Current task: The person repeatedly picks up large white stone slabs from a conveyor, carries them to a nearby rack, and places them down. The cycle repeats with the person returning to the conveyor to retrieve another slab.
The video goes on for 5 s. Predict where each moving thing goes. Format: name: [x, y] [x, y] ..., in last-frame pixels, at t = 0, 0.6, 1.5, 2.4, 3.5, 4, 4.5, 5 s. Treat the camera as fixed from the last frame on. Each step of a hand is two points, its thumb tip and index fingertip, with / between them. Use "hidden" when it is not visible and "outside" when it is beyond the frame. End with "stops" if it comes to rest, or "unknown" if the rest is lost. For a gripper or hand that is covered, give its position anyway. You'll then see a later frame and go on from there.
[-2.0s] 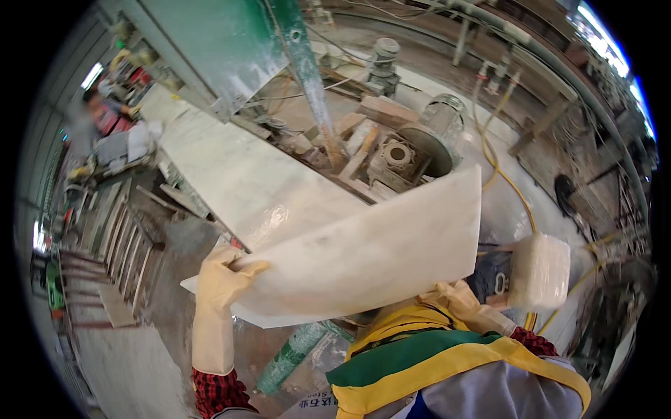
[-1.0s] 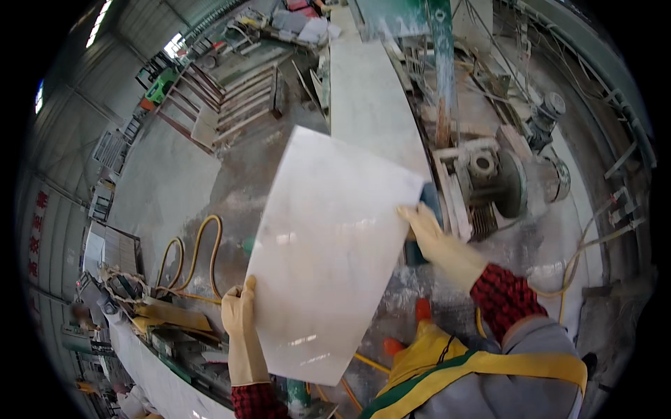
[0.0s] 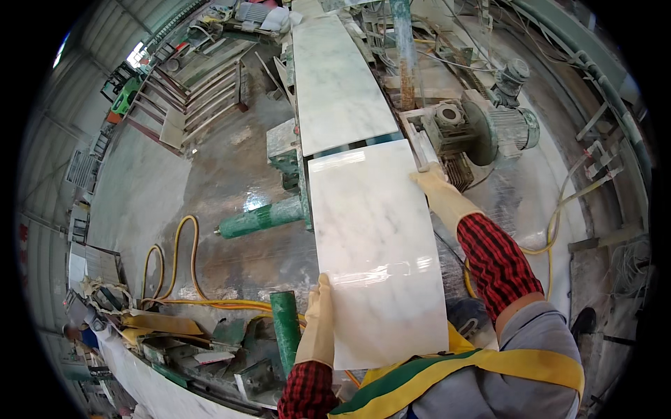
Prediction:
white marble slab: [375, 246] [378, 244] [373, 229] [371, 216] [368, 223] [378, 224] [368, 205] [367, 200]
left hand: [324, 273]/[324, 284] [325, 267]/[328, 271] [320, 249]/[326, 257] [320, 243]/[325, 250] [330, 272]/[344, 275] [345, 303]/[360, 298] [340, 300]/[349, 293] [264, 396]/[258, 396]
right hand: [409, 174]/[423, 171] [428, 294]/[425, 291] [424, 278]/[424, 272] [424, 266]/[423, 262] [429, 251]/[427, 245] [428, 237]/[432, 224] [389, 292]/[364, 278] [385, 287]/[361, 272]

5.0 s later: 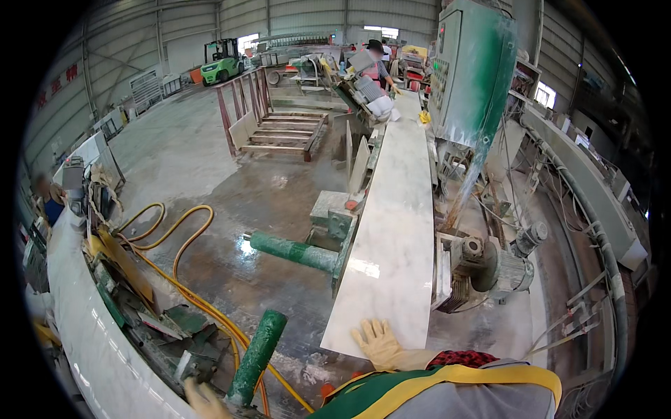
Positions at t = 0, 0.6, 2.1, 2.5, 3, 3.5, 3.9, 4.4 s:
white marble slab: [388, 279] [389, 276] [387, 272] [387, 271] [388, 270] [388, 267] stops
left hand: [205, 386]/[198, 383] outside outside outside outside outside stops
right hand: [367, 349]/[355, 330] [367, 344]/[354, 324] [377, 334]/[359, 311] [379, 334]/[360, 308] [382, 334]/[361, 304] [383, 326]/[362, 300] [380, 327]/[365, 297] [376, 325]/[368, 298]

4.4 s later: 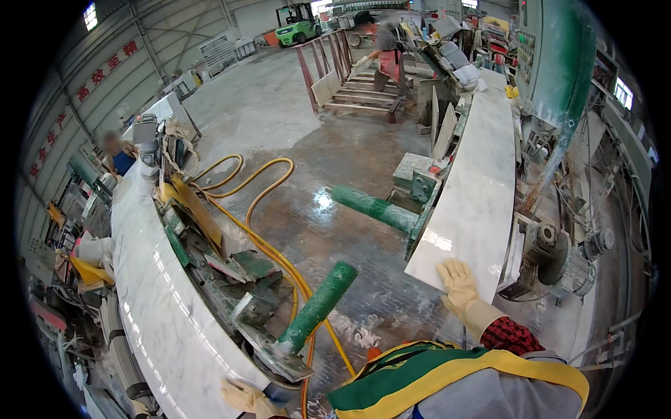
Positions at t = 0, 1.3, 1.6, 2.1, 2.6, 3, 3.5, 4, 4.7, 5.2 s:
white marble slab: [204, 390] [204, 390] [204, 390] [204, 390] [216, 406] outside outside outside outside [144, 406]
left hand: [234, 382]/[222, 383] [239, 387]/[227, 386] [242, 396]/[224, 400] [247, 406]/[243, 409] [251, 414]/[237, 415] outside outside outside outside/[179, 418] [149, 408]/[136, 397]
right hand: [443, 295]/[441, 266] [424, 303]/[417, 284] [422, 330]/[414, 319] [452, 338]/[448, 332] [441, 345]/[439, 341] [357, 376]/[353, 370] [285, 397]/[289, 395] [287, 392]/[289, 393] [225, 393]/[226, 388] [191, 341]/[191, 317]

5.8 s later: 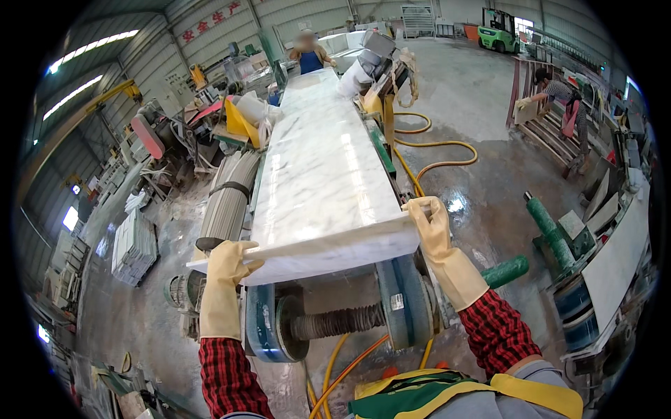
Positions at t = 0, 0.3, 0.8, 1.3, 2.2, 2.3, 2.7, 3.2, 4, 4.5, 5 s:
white marble slab: [320, 253] [318, 252] [317, 253] [320, 255] [344, 246] [345, 245] [341, 246] [341, 248] [334, 251] stops
left hand: [260, 265]/[256, 250] [258, 263]/[258, 247] [257, 264]/[250, 253] [242, 256]/[231, 241] [249, 250]/[243, 230] [250, 250]/[243, 229] [251, 251]/[245, 230] [251, 248]/[249, 230] [243, 249]/[236, 240] [240, 247]/[234, 240] [250, 256]/[238, 244]
right hand: [411, 205]/[412, 206] [410, 202]/[411, 204] [405, 204]/[407, 204] [393, 201]/[397, 200] [394, 198]/[402, 198] [393, 195]/[403, 197] [390, 196]/[403, 193] [391, 200]/[404, 196] [393, 202]/[405, 197] [393, 206]/[400, 197] [395, 209]/[395, 195]

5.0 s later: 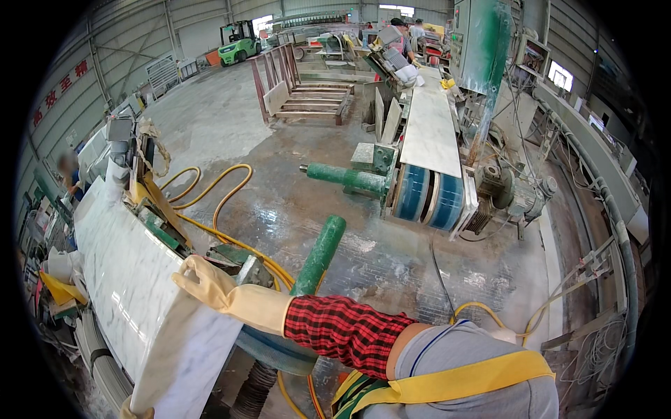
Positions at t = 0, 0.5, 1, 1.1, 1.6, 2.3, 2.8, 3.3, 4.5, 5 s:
white marble slab: [189, 354] [190, 355] [192, 356] [191, 356] [192, 364] [266, 411] [271, 399] [281, 393] [404, 201] [420, 230]
left hand: [147, 407]/[134, 404] [148, 409]/[133, 401] [147, 410]/[133, 398] [145, 410]/[132, 398] [151, 415]/[136, 405] outside outside [214, 407]/[218, 412] [357, 205]/[342, 226] [384, 224]/[373, 243]
right hand: [183, 286]/[174, 274] [178, 282]/[184, 274] [180, 281]/[187, 273] [180, 282]/[187, 274] [181, 287]/[186, 269] [315, 384]/[313, 395] [338, 386]/[336, 389] [329, 387]/[328, 388] [436, 168]/[436, 169] [450, 207]/[455, 207]

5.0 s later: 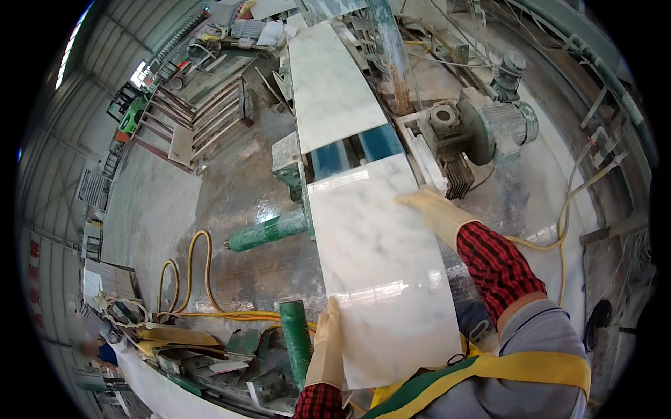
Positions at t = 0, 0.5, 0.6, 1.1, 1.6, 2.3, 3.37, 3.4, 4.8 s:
white marble slab: [383, 267] [382, 253] [382, 250] [376, 234] [373, 221] [372, 210] [382, 226] [382, 220] [374, 206]
left hand: [333, 296]/[338, 308] [338, 289]/[335, 285] [337, 284]/[338, 281] [339, 309]/[345, 299] [339, 298]/[342, 288] [336, 289]/[338, 281] [346, 278]/[348, 272] [345, 281]/[349, 275] [273, 407]/[264, 407]
right hand: [409, 206]/[418, 194] [441, 314]/[436, 313] [436, 312]/[436, 307] [438, 295]/[435, 283] [430, 296]/[431, 275] [436, 281]/[436, 251] [448, 237]/[451, 239] [448, 233]/[448, 236] [404, 257]/[376, 238]

